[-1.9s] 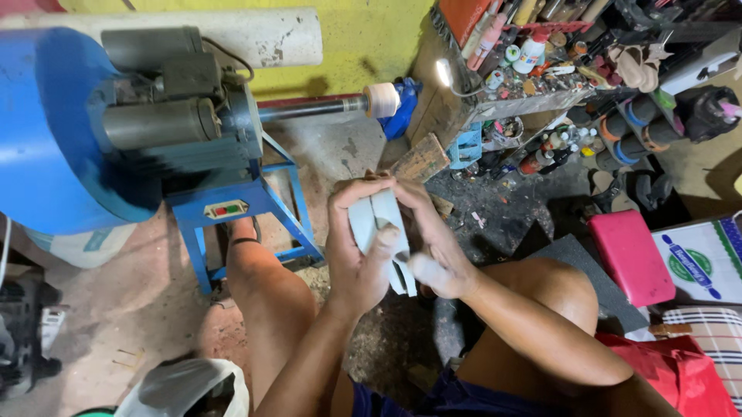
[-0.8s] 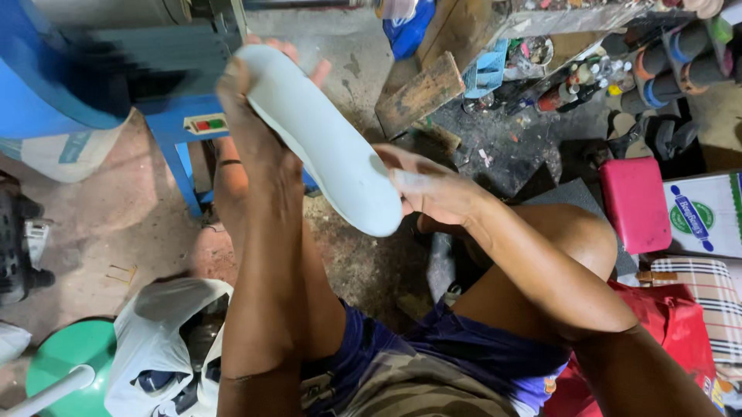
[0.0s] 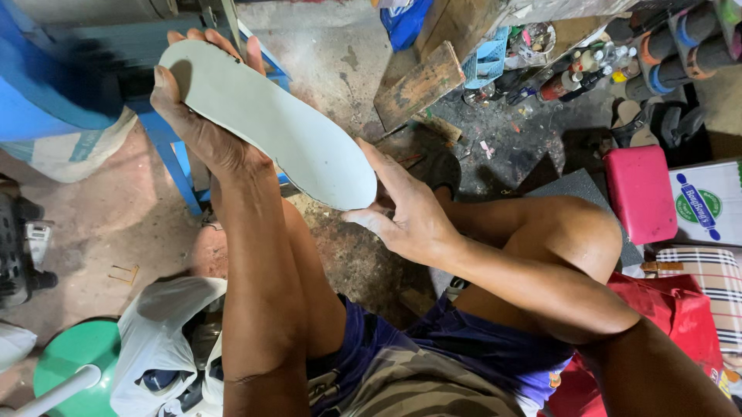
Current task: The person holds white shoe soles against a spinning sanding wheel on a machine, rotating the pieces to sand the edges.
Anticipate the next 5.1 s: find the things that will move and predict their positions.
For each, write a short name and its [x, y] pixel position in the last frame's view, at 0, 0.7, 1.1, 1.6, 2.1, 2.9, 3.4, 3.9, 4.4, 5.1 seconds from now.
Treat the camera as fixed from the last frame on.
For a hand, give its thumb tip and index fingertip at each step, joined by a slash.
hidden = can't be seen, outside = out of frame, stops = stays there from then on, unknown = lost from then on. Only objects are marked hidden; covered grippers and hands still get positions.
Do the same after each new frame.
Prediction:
pair of white shoe soles: [272, 122] [279, 127] [282, 127] [321, 104] [335, 129] [392, 123] [399, 121] [403, 142] [391, 158] [389, 151]
left hand: [162, 84]/[174, 43] [172, 79]/[184, 43] [199, 84]/[202, 49] [250, 78]/[241, 44] [276, 120]/[258, 67] [358, 162]/[341, 111] [384, 141]/[351, 85] [384, 129]/[350, 86] [381, 134]/[329, 95] [373, 159]/[325, 87]
right hand: [349, 219]/[362, 140] [365, 183]/[349, 169] [369, 190]/[355, 174] [399, 155]/[396, 141] [427, 173]/[419, 131] [423, 157]/[427, 126] [442, 147]/[445, 110] [428, 155]/[431, 113] [424, 164]/[423, 128] [421, 174]/[421, 130]

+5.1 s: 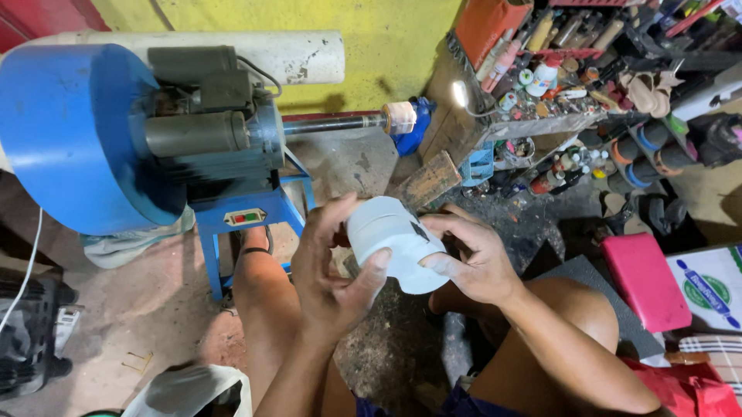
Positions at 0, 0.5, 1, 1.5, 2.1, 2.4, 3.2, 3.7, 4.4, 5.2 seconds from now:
pair of white shoe soles: [397, 243] [403, 254] [396, 253] [334, 218] [334, 206] [351, 207] [377, 219] [380, 218] [389, 214] [422, 264]
left hand: [385, 252]/[349, 199] [373, 237]/[359, 193] [352, 200]/[340, 180] [270, 177]/[262, 173] [246, 186]/[234, 157] [254, 194]/[249, 163] [280, 224]/[268, 198] [278, 223]/[270, 200] [306, 216]/[295, 174] [415, 238]/[417, 231]
right hand: [423, 261]/[422, 225] [424, 269]/[425, 242] [408, 244]/[401, 237] [405, 261]/[391, 259] [411, 259]/[419, 241] [434, 249]/[444, 225] [465, 240]/[456, 203] [472, 233]/[466, 194] [459, 220]/[459, 212] [465, 204]/[439, 203]

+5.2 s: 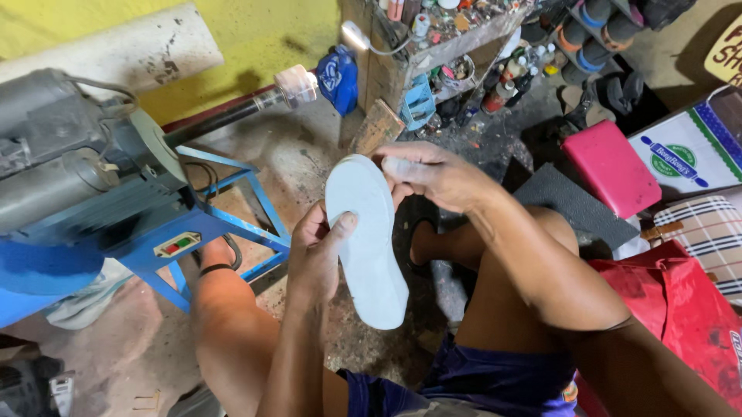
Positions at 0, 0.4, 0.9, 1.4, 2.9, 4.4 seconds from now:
pair of white shoe soles: [366, 240] [357, 225] [365, 239] [352, 219] [364, 249] [366, 246]
left hand: [350, 215]/[354, 204] [332, 204]/[334, 189] [329, 215]/[350, 192] [347, 225]/[334, 210] [361, 234]/[351, 228] [354, 227]/[342, 228]
right hand: [386, 163]/[363, 167] [379, 185]/[352, 168] [373, 213]/[352, 181] [388, 177]/[368, 177] [379, 218]/[371, 195] [358, 207]/[351, 183]

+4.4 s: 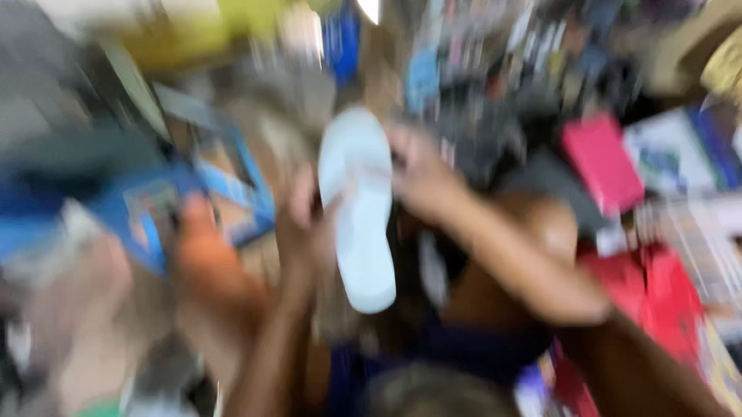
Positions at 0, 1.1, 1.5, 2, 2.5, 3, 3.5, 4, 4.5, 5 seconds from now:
pair of white shoe soles: [359, 208] [266, 165] [252, 165] [286, 130] [367, 153] [366, 152] [367, 154] [354, 157] [342, 157] [353, 159]
left hand: [348, 188]/[335, 189] [220, 128]/[228, 134] [185, 119]/[191, 150] [263, 111]/[252, 122] [367, 153]/[345, 139] [369, 151]/[347, 142] [360, 151]/[347, 141] [350, 150]/[338, 142] [337, 149]/[328, 144] [342, 157]/[337, 153]
right hand: [355, 166]/[350, 141] [333, 202]/[321, 196] [329, 203]/[312, 188] [353, 153]/[329, 135] [386, 127]/[383, 111] [384, 126]/[378, 111] [378, 136]/[378, 126] [357, 133]/[358, 112] [349, 137]/[339, 125] [351, 151]/[349, 140]

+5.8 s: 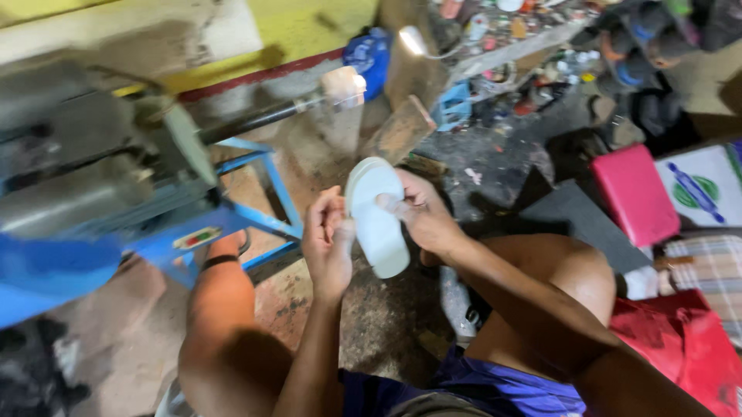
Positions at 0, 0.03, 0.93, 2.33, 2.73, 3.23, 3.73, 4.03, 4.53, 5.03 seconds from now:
pair of white shoe soles: [378, 217] [378, 217] [377, 226] [356, 164] [352, 166] [367, 171] [372, 206] [370, 205] [373, 188] [364, 178]
left hand: [339, 216]/[330, 199] [326, 217]/[320, 200] [223, 236]/[233, 223] [365, 189]/[351, 187] [359, 187]/[347, 186] [379, 197]/[360, 187] [383, 210]/[346, 158] [382, 200]/[349, 164] [368, 180]/[371, 168] [360, 166]/[360, 152]
right hand: [379, 199]/[369, 181] [379, 200]/[369, 181] [385, 202]/[371, 190] [350, 168]/[349, 161] [345, 170]/[363, 173] [357, 170]/[370, 192] [370, 186]/[391, 198] [365, 194]/[383, 201] [356, 159]/[378, 170] [351, 142]/[368, 151]

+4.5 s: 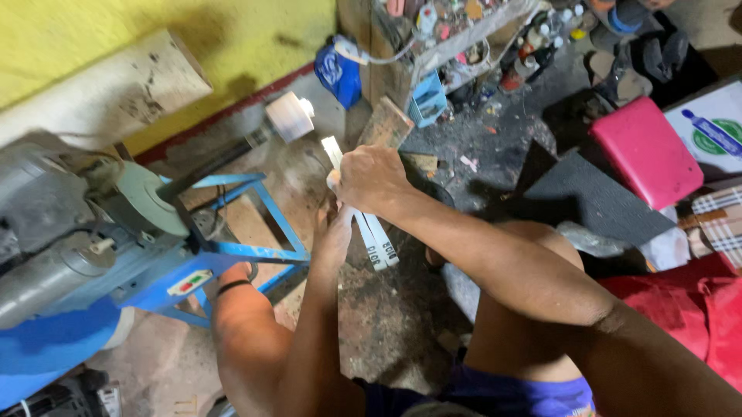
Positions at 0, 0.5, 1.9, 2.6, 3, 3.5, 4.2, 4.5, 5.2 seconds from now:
pair of white shoe soles: [357, 203] [348, 193] [348, 190] [345, 186] [345, 182] [345, 184] [347, 187] [348, 188] [344, 197]
left hand: [352, 196]/[354, 181] [342, 181]/[341, 166] [347, 179]/[332, 159] [341, 173]/[339, 160] [339, 166]/[340, 159] [340, 170]/[333, 156] [347, 183]/[331, 160] [350, 184]/[336, 163] [355, 211]/[332, 172]
right hand: [332, 179]/[358, 184] [325, 162]/[346, 166] [322, 158]/[342, 165] [321, 154]/[342, 157] [321, 144]/[341, 154] [320, 150]/[340, 155] [323, 159]/[343, 164] [325, 164]/[346, 167] [329, 201]/[349, 186]

